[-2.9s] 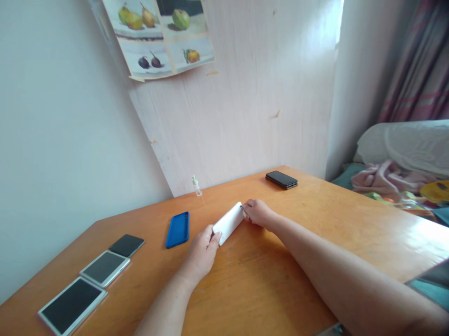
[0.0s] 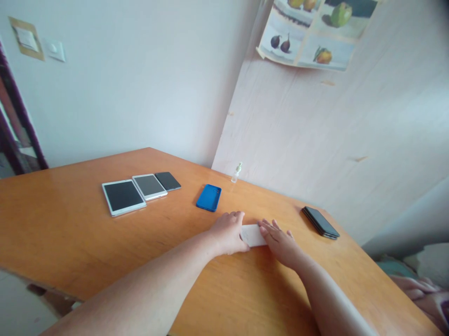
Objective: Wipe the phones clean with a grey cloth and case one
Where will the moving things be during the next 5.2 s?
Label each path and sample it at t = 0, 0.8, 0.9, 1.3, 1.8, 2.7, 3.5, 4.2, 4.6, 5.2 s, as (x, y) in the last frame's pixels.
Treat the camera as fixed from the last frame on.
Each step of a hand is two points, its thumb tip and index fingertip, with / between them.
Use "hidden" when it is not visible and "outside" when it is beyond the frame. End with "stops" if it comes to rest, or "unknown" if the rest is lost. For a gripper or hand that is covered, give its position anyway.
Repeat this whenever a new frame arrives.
small grey cloth: hidden hidden hidden hidden hidden (270, 243) (265, 248) (259, 243) hidden hidden
left hand: (248, 249)/(246, 220) (248, 245)/(247, 220) (249, 249)/(247, 222) (250, 249)/(244, 232) (251, 252)/(245, 235) (252, 251)/(244, 234) (252, 249)/(245, 233) (250, 247)/(243, 234) (249, 247)/(243, 234) (248, 242)/(245, 218)
right hand: (261, 230)/(257, 224) (249, 244)/(242, 230) (260, 236)/(256, 226) (259, 243)/(252, 230) (272, 246)/(263, 232) (275, 246)/(268, 240) (270, 248)/(261, 247) (266, 246)/(254, 239) (269, 240)/(261, 235) (249, 239)/(239, 228)

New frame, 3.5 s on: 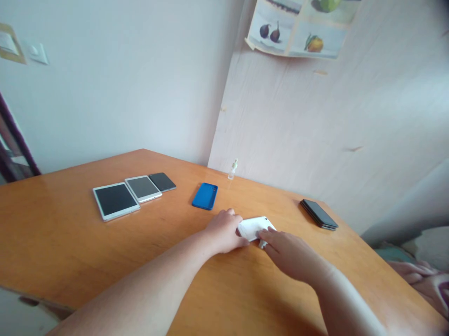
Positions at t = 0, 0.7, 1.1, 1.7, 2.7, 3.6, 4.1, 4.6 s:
left hand: (250, 245)/(242, 230) (248, 243)/(241, 231) (247, 243)/(241, 231) (246, 238)/(242, 215) (245, 238)/(242, 214) (248, 240)/(240, 230) stops
right hand: (267, 243)/(259, 243) (264, 241)/(252, 235) (266, 235)/(259, 231) (245, 235)/(236, 226) (248, 229)/(243, 219) (252, 235)/(244, 224) (257, 231)/(250, 221) (258, 227)/(254, 219)

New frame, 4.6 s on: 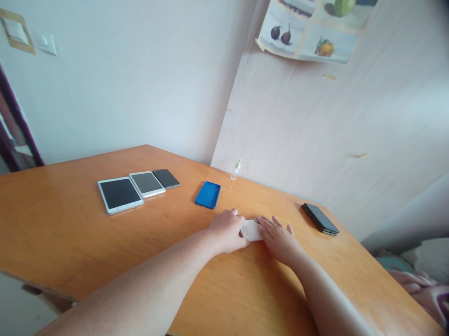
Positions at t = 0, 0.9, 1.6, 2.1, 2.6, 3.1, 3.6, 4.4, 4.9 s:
small grey cloth: hidden hidden hidden hidden hidden (253, 246) (262, 247) (248, 244) hidden
left hand: (249, 243)/(242, 231) (248, 241)/(245, 221) (249, 240)/(244, 224) (250, 239)/(244, 225) (250, 241)/(244, 225) (250, 241)/(245, 223) (249, 241)/(244, 228) (245, 239)/(245, 222) (243, 240)/(244, 216)
right hand: (260, 228)/(256, 220) (256, 225)/(252, 218) (255, 230)/(252, 220) (250, 235)/(244, 225) (251, 243)/(243, 230) (259, 248)/(247, 234) (266, 248)/(258, 242) (257, 250)/(245, 238) (252, 237)/(242, 229)

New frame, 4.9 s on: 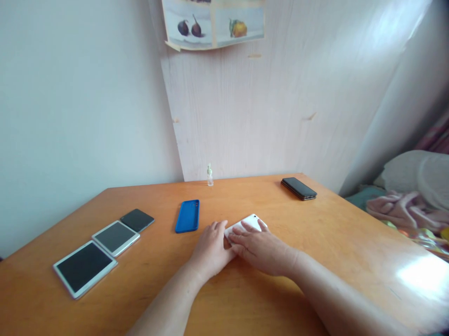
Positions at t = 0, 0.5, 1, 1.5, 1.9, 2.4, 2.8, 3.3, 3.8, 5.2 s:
right hand: (237, 246)/(228, 240) (238, 234)/(231, 226) (247, 221)/(244, 215) (247, 223)/(246, 213) (247, 232)/(245, 219) (258, 239)/(254, 220) (257, 245)/(253, 224) (255, 247)/(253, 227) (247, 249)/(240, 229) (231, 241)/(225, 228)

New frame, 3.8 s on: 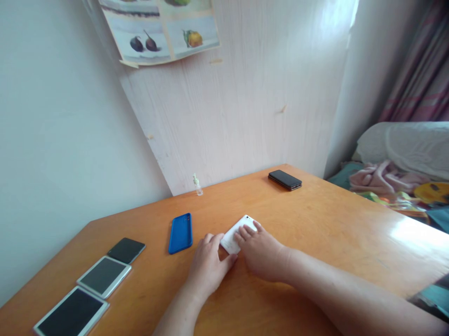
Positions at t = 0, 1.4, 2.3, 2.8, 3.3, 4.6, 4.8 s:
left hand: (231, 254)/(228, 238) (228, 252)/(218, 227) (233, 255)/(229, 242) stops
right hand: (245, 254)/(235, 235) (227, 251)/(219, 238) (243, 263)/(231, 245) (244, 269)/(236, 253) (246, 260)/(241, 252) (231, 258)/(224, 251) (237, 239)/(232, 231)

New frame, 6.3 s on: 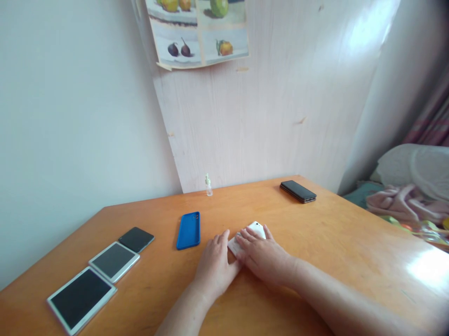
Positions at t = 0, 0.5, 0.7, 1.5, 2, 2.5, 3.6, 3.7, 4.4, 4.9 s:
left hand: (238, 258)/(230, 232) (239, 260)/(230, 234) (240, 260)/(231, 235) (240, 262)/(237, 247) (241, 262)/(237, 246) (241, 262)/(237, 247) (239, 258)/(232, 234) (239, 259)/(231, 233) (239, 257)/(237, 246) (244, 264)/(237, 251)
right hand: (242, 250)/(236, 235) (243, 259)/(238, 243) (252, 249)/(250, 231) (258, 254)/(251, 239) (259, 256)/(255, 246) (260, 253)/(257, 243) (245, 249)/(235, 238) (250, 239)/(245, 228) (242, 248)/(235, 234) (252, 255)/(244, 246)

